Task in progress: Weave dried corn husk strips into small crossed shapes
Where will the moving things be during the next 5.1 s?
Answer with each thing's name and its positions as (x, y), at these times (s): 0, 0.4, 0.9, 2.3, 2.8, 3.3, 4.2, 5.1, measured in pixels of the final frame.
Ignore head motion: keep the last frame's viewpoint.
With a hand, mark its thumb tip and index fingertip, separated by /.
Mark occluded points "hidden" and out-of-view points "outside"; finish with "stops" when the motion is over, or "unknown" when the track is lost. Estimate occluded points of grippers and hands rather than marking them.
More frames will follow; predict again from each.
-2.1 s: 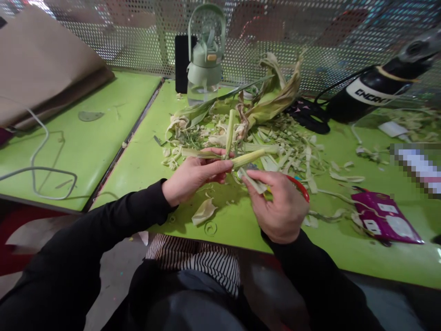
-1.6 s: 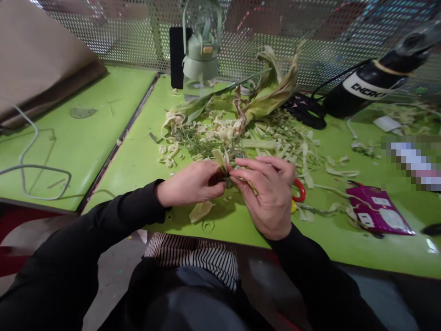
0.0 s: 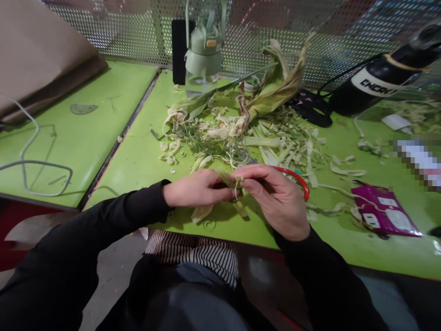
crossed corn husk weave: (234, 188) (236, 187) (238, 183) (231, 167) (229, 184) (235, 185) (232, 183) (237, 184)
left hand: (239, 193)/(230, 199) (242, 189)/(229, 198) (240, 189)/(228, 198) (233, 173)/(221, 184) (238, 191)/(219, 197) (243, 197)/(224, 201) (222, 191)/(226, 188) (234, 198)/(231, 193)
right hand: (240, 178)/(235, 178) (242, 177)/(241, 176) (245, 175)/(245, 157) (260, 155)/(248, 157) (236, 179)/(229, 171) (245, 178)/(234, 174) (239, 186)/(237, 190) (242, 183)/(239, 185)

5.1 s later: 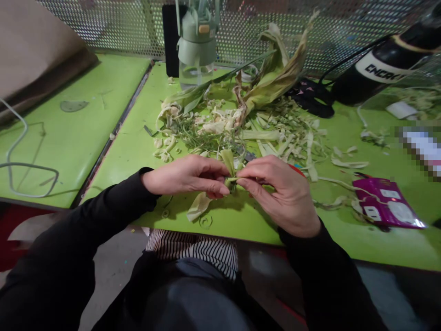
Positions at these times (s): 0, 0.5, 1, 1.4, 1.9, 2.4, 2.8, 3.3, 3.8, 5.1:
crossed corn husk weave: (232, 179) (230, 187) (229, 190) (230, 181) (228, 182) (233, 186) (233, 181) (232, 182) (232, 173) (227, 179)
left hand: (229, 194)/(226, 189) (226, 196)/(217, 200) (225, 192)/(230, 194) (226, 191)/(237, 186) (228, 195)/(237, 186) (232, 197)/(225, 195) (233, 184)/(228, 188) (233, 185)/(232, 187) (227, 183)/(230, 169) unknown
right hand: (237, 178)/(234, 180) (239, 189)/(233, 193) (239, 188)/(235, 193) (237, 181)/(233, 181) (232, 180)/(230, 183) (233, 178)/(237, 184) (237, 171)/(231, 174) (235, 173)/(228, 176) (244, 163)/(230, 158) (237, 170)/(233, 167)

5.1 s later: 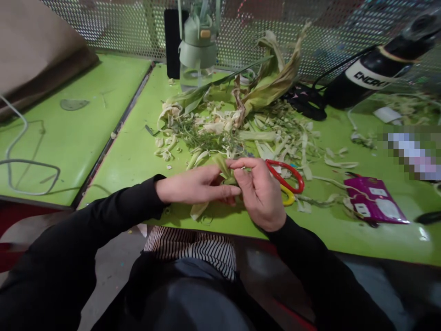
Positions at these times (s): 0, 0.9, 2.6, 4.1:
crossed corn husk weave: (228, 177) (234, 175) (220, 142) (227, 145)
right hand: (238, 168)/(234, 166) (253, 158)/(255, 157) (211, 155)/(221, 165) (229, 155)/(232, 168)

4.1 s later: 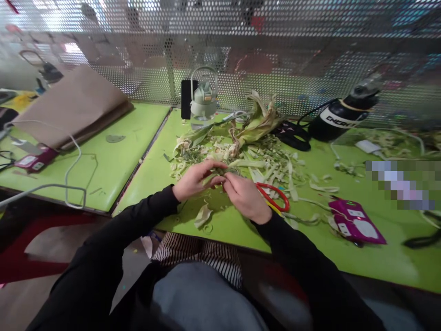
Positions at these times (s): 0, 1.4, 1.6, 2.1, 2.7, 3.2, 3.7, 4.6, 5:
crossed corn husk weave: (222, 172) (217, 181) (221, 172) (223, 180) (224, 186) (223, 185) (223, 201) (226, 184) (226, 186)
left hand: (225, 179)/(226, 169) (222, 188)/(218, 179) (217, 179)/(225, 168) (220, 182)/(224, 180) (222, 186)/(219, 180) (223, 188)/(226, 183) (227, 209)/(227, 202) (223, 186)/(223, 186) (225, 192)/(225, 189)
right hand: (224, 179)/(226, 189) (238, 172)/(238, 191) (236, 172)/(225, 190) (218, 186)/(229, 200) (230, 170)/(226, 185) (227, 177)/(230, 189) (230, 196)/(244, 210) (224, 188)/(227, 187) (227, 190)/(232, 196)

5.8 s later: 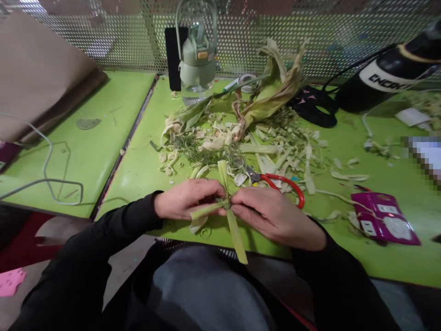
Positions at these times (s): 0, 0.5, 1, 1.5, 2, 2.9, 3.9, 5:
crossed corn husk weave: (227, 203) (230, 236) (224, 180) (224, 186) (222, 183) (224, 186) (221, 198) (225, 188)
left hand: (228, 214)/(220, 205) (232, 242)/(222, 245) (223, 190)/(225, 185) (225, 198)/(222, 191) (229, 190)/(225, 183) (225, 191)/(221, 185) (230, 209)/(226, 200) (227, 194)/(227, 187)
right hand: (230, 205)/(234, 212) (239, 239)/(252, 249) (236, 175)/(233, 172) (234, 176)/(236, 159) (231, 186)/(238, 200) (229, 184)/(231, 195) (232, 194)/(244, 211) (222, 201)/(232, 219)

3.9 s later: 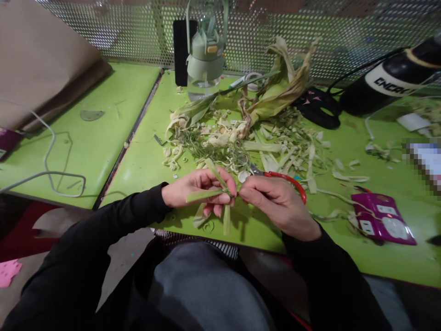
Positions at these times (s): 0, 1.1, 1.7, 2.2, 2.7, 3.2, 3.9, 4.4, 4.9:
crossed corn husk weave: (228, 193) (231, 183) (229, 163) (227, 165) (228, 174) (230, 196) (235, 133) (251, 103) (263, 90)
left hand: (239, 202)/(232, 195) (235, 189)/(233, 182) (228, 172)/(232, 157) (229, 175)/(235, 166) (235, 187)/(232, 175) (234, 208)/(236, 199) (232, 138)/(227, 141) (243, 114)/(246, 113) (259, 91)/(253, 106)
right hand: (239, 189)/(250, 207) (228, 196)/(237, 214) (250, 170)/(261, 170) (227, 177)/(232, 183) (235, 183)/(235, 192) (232, 213)/(247, 235) (244, 146)/(238, 142) (254, 107)/(252, 107) (258, 98)/(254, 88)

